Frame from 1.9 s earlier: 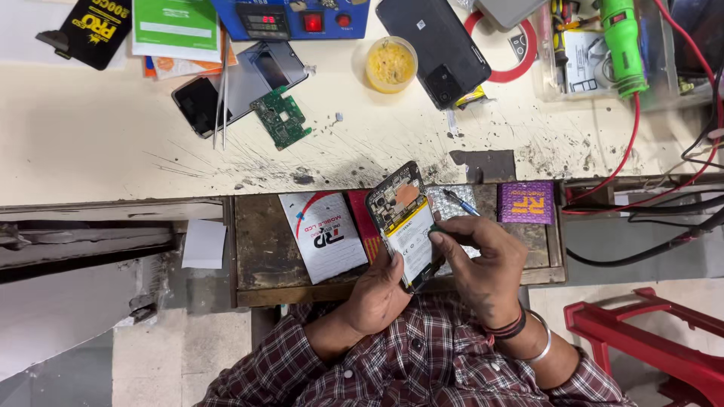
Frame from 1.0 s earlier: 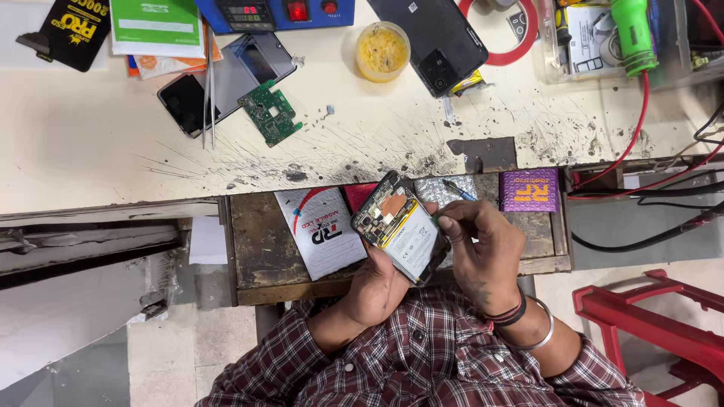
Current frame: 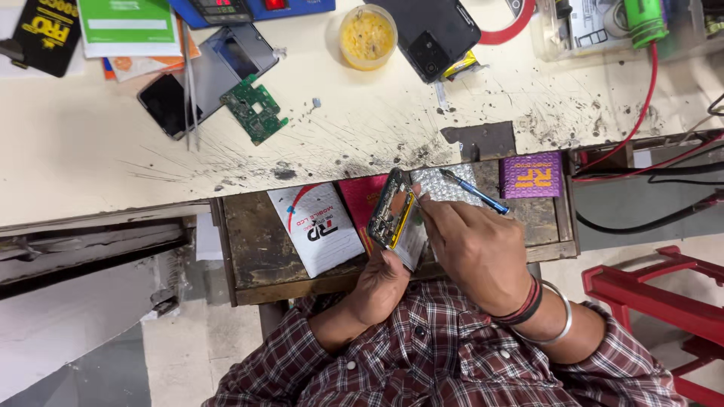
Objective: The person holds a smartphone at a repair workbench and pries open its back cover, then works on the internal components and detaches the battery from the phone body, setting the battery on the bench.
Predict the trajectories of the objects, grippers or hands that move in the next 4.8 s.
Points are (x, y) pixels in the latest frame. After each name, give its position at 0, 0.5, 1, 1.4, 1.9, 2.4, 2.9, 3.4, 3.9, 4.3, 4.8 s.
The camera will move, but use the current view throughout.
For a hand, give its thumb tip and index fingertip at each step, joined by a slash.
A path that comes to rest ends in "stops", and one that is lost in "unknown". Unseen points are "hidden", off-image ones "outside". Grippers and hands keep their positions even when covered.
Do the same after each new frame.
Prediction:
opened smartphone body: (397, 218) (402, 223) (398, 228) (386, 230) (386, 235) (386, 238) (385, 238) (407, 277) (426, 245) (424, 250) (428, 293)
white phone battery with yellow edges: (408, 230) (412, 236) (408, 239) (398, 241) (399, 244) (399, 247) (398, 248) (416, 272) hidden hidden hidden
left hand: (394, 254)/(412, 234) (401, 255)/(412, 225) (384, 260)/(399, 210) (364, 261)/(388, 197) (377, 276)/(389, 204) (369, 268)/(392, 204) (360, 270)/(392, 206) (340, 266)/(422, 240) (438, 303)/(422, 211) (443, 302)/(421, 206) (437, 370)/(434, 267)
right hand: (426, 215)/(428, 203) (425, 223)/(429, 206) (431, 219)/(434, 207) (421, 244)/(429, 223) (422, 246)/(431, 233) (428, 245)/(432, 229) (420, 251)/(434, 228) (461, 242)/(453, 237) (440, 273)/(450, 251) (428, 269)/(440, 283) (432, 345)/(448, 338)

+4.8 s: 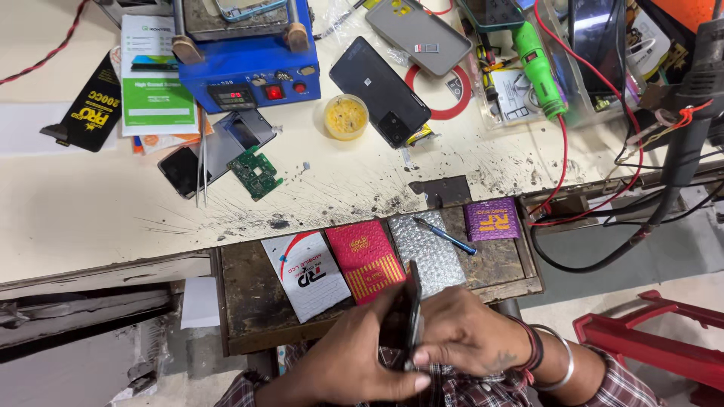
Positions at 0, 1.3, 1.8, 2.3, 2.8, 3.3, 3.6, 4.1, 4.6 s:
left hand: (422, 383)/(414, 293) (420, 379)/(405, 284) (412, 346)/(399, 275) (411, 326)/(410, 286) (412, 321)/(412, 290) (412, 318)/(414, 288) (412, 314)/(418, 288) (415, 316)/(421, 289) (421, 314)/(424, 286)
right hand: (415, 360)/(431, 356) (409, 352)/(433, 348) (407, 346)/(439, 340) (432, 356)/(459, 331) (438, 356)/(458, 329) (439, 352)/(459, 327) (441, 345)/(461, 323) (454, 341)/(465, 319) (459, 341)/(467, 318)

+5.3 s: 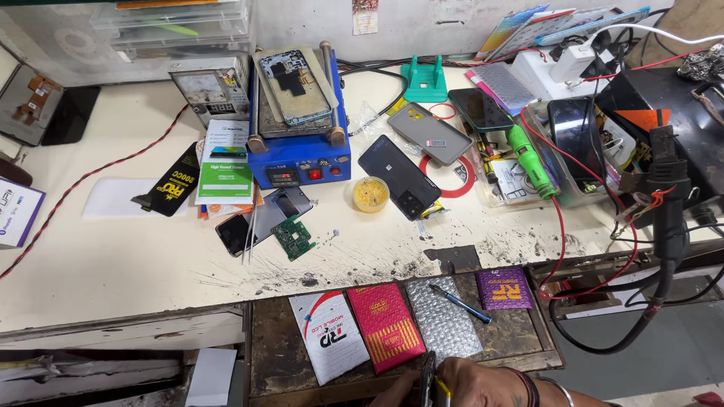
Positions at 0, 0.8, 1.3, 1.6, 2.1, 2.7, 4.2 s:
opened smartphone body: (428, 382) (412, 366) (408, 364) (413, 369) (384, 386) (400, 391) (351, 372)
white phone battery with yellow edges: (442, 391) (426, 375) (425, 373) (435, 384) (437, 379) (457, 377) (562, 315)
left hand: (435, 401)/(434, 365) (431, 395)/(411, 340) (418, 376)/(400, 335) (421, 376)/(410, 342) outside/(395, 355) (383, 383)/(396, 373) (336, 357)/(351, 347)
right hand: outside/(489, 394) outside/(449, 397) (433, 401)/(467, 396) outside/(488, 402) (460, 382)/(488, 387) (457, 378)/(440, 362) (548, 322)/(543, 298)

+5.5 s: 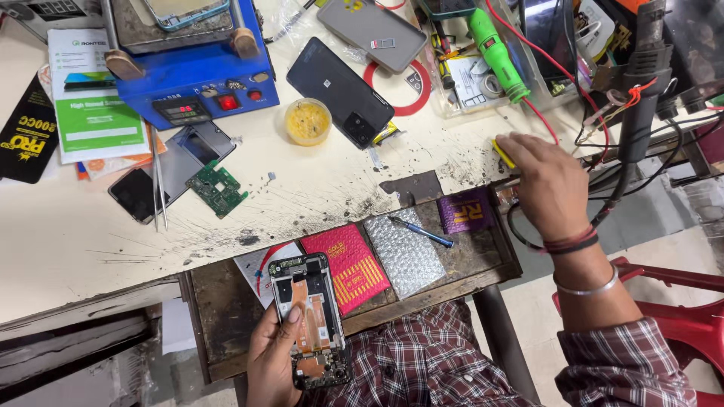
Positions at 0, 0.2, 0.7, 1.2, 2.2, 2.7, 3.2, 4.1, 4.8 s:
opened smartphone body: (309, 321) (310, 323) (313, 327) (315, 330) (317, 335) (331, 333) (329, 334) (331, 335) (337, 337)
white phone battery with yellow edges: (515, 154) (478, 193) (528, 165) (523, 152) (381, 171) (381, 171) (368, 169) (538, 187) (494, 185)
left hand: (293, 311)/(302, 296) (292, 310)/(302, 298) (295, 313)/(297, 296) (298, 316)/(307, 298) (302, 323)/(308, 303) (316, 320)/(324, 304) (314, 323)/(326, 305) (315, 323)/(325, 310) (320, 327)/(327, 309)
right hand: (519, 162)/(498, 139) (500, 198)/(472, 176) (539, 178)/(519, 153) (530, 171)/(515, 139) (428, 207)/(435, 151) (459, 202)/(481, 152) (385, 187)/(376, 162) (547, 192)/(540, 166) (493, 199)/(478, 166)

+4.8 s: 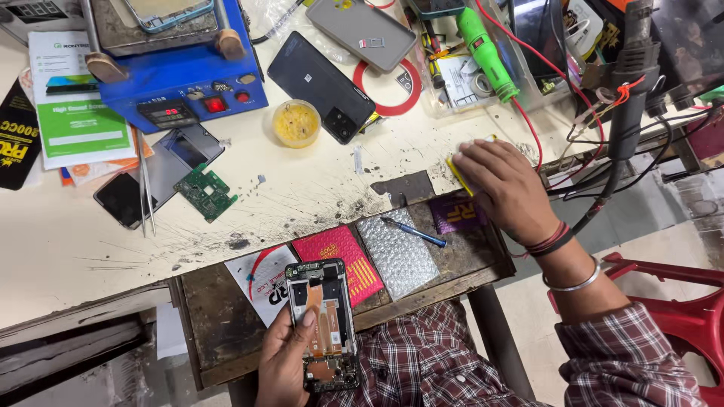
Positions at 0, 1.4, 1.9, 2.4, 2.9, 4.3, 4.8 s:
opened smartphone body: (322, 324) (329, 301) (345, 288) (374, 298) (376, 284) (370, 262) (356, 252)
white phone battery with yellow edges: (471, 173) (471, 148) (472, 138) stops
left hand: (306, 315)/(313, 298) (319, 285)/(330, 266) (335, 285)/(346, 262) (369, 289)/(371, 276) (368, 273)/(368, 256) (329, 314)/(350, 226) (330, 278)/(369, 207)
right hand: (471, 187)/(455, 155) (443, 190)/(455, 135) (441, 181)/(449, 140) (394, 264)/(376, 255) (401, 255)/(384, 247) (419, 251)/(403, 232) (429, 250)/(424, 229)

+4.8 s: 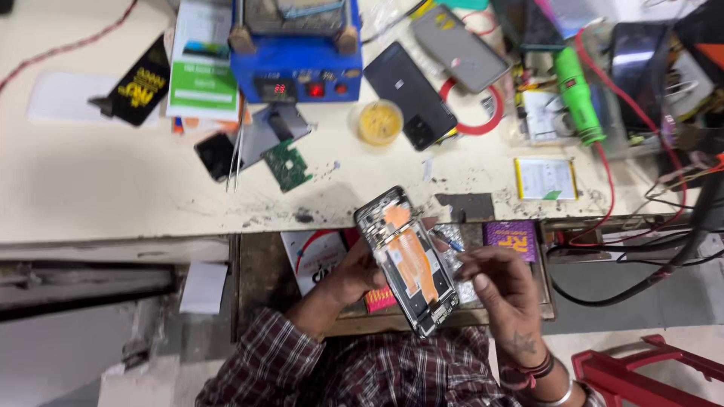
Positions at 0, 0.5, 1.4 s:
opened smartphone body: (406, 261) (417, 269) (394, 293)
left hand: (379, 279)/(426, 221) (391, 284)/(423, 235) (369, 269)/(379, 269)
right hand: (476, 279)/(474, 257) (455, 273)/(462, 258) (478, 228)/(478, 216)

